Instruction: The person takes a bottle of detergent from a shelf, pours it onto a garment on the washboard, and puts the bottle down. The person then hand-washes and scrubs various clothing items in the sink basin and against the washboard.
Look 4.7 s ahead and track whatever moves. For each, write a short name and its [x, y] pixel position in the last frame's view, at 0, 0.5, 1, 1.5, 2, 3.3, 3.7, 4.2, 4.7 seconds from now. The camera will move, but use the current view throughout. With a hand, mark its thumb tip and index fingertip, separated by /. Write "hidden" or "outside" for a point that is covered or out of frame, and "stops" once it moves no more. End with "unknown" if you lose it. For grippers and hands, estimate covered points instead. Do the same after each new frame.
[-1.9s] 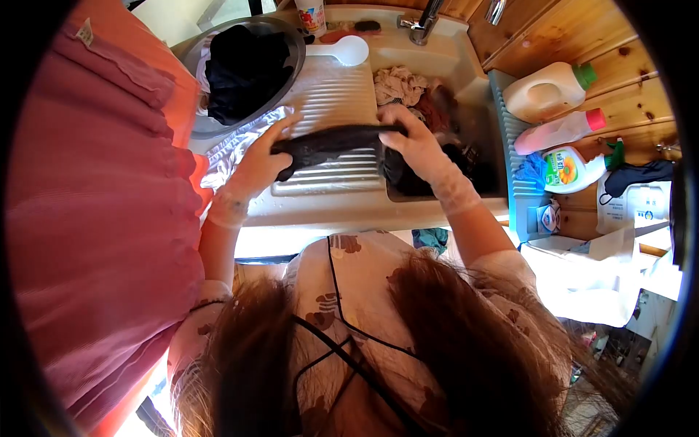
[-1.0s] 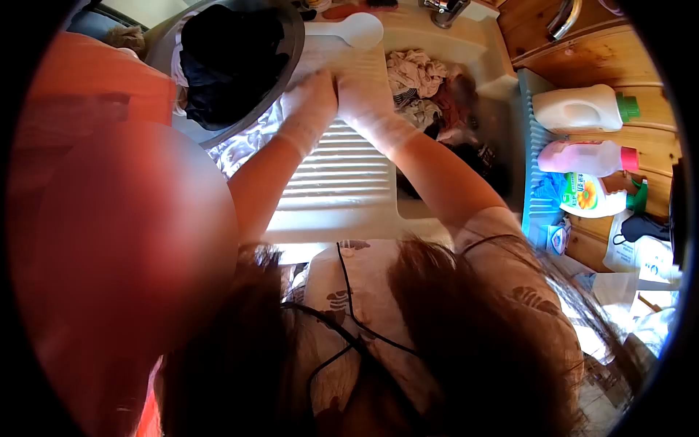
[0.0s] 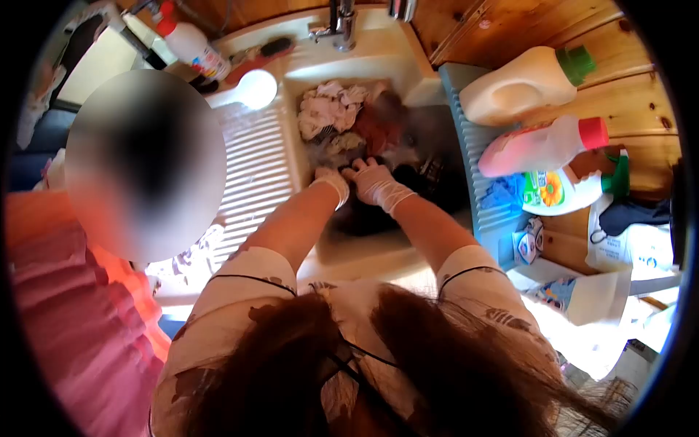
small dark garment: [348, 175] [356, 142] [256, 202] [247, 175] [239, 145] [375, 167] [376, 160] [377, 146] [370, 156]
left hand: [336, 198]/[338, 184] [344, 162]/[345, 162] [221, 203]/[226, 201] [246, 179]/[243, 164] [238, 147]/[238, 145] [352, 175]/[351, 170] [346, 175]/[341, 172] [325, 135]/[332, 121] [338, 185]/[337, 184]
right hand: [360, 187]/[348, 171] [362, 151]/[356, 147] [305, 196]/[284, 179] [243, 181]/[244, 169] [238, 164]/[241, 154] [387, 180]/[381, 163] [379, 163]/[377, 157] [443, 156]/[442, 147] [390, 168]/[390, 160]

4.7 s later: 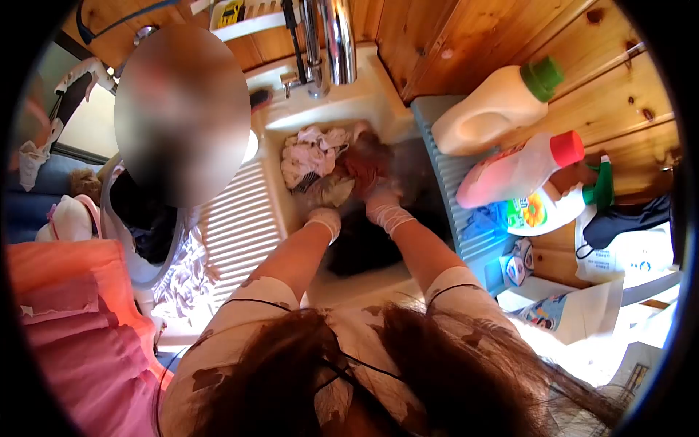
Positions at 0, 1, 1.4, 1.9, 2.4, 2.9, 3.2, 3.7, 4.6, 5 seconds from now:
small dark garment: [345, 189] [331, 191] [298, 175] [294, 158] [320, 208] [335, 207] [338, 188] [353, 220] [155, 197] [149, 198]
left hand: [327, 226]/[326, 225] [257, 224]/[263, 190] [188, 213]/[224, 173] [250, 223]/[316, 219] [296, 224]/[317, 214] [302, 241]/[327, 261] [349, 235]/[346, 232] [324, 254]/[326, 249] [154, 268]/[146, 250] [175, 296]/[162, 276]
right hand: [376, 205]/[376, 197] [345, 213]/[347, 182] [258, 235]/[260, 192] [257, 166]/[260, 136] [364, 223]/[341, 206] [311, 198]/[300, 195] [299, 177]/[299, 177] [344, 222]/[343, 217] [198, 261]/[199, 252] [208, 264]/[206, 261]

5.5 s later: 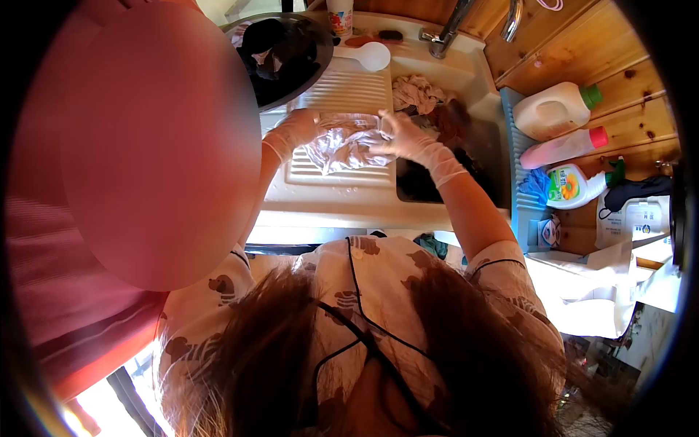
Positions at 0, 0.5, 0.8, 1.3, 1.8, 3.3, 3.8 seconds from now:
pale lavender garment: [347, 142] [370, 124] [353, 131] [351, 91] [357, 141] [479, 79] hidden
left hand: [329, 131]/[319, 118] [322, 105]/[329, 101] [334, 140]/[341, 137] [348, 108]/[346, 110] [348, 135]/[346, 130] [449, 84]/[445, 84] [446, 120]/[443, 110]
right hand: [375, 144]/[381, 112] [411, 119]/[399, 107] [379, 147]/[363, 125] [356, 114]/[358, 107] [358, 145]/[351, 130] [471, 103]/[469, 90] [426, 139]/[432, 136]

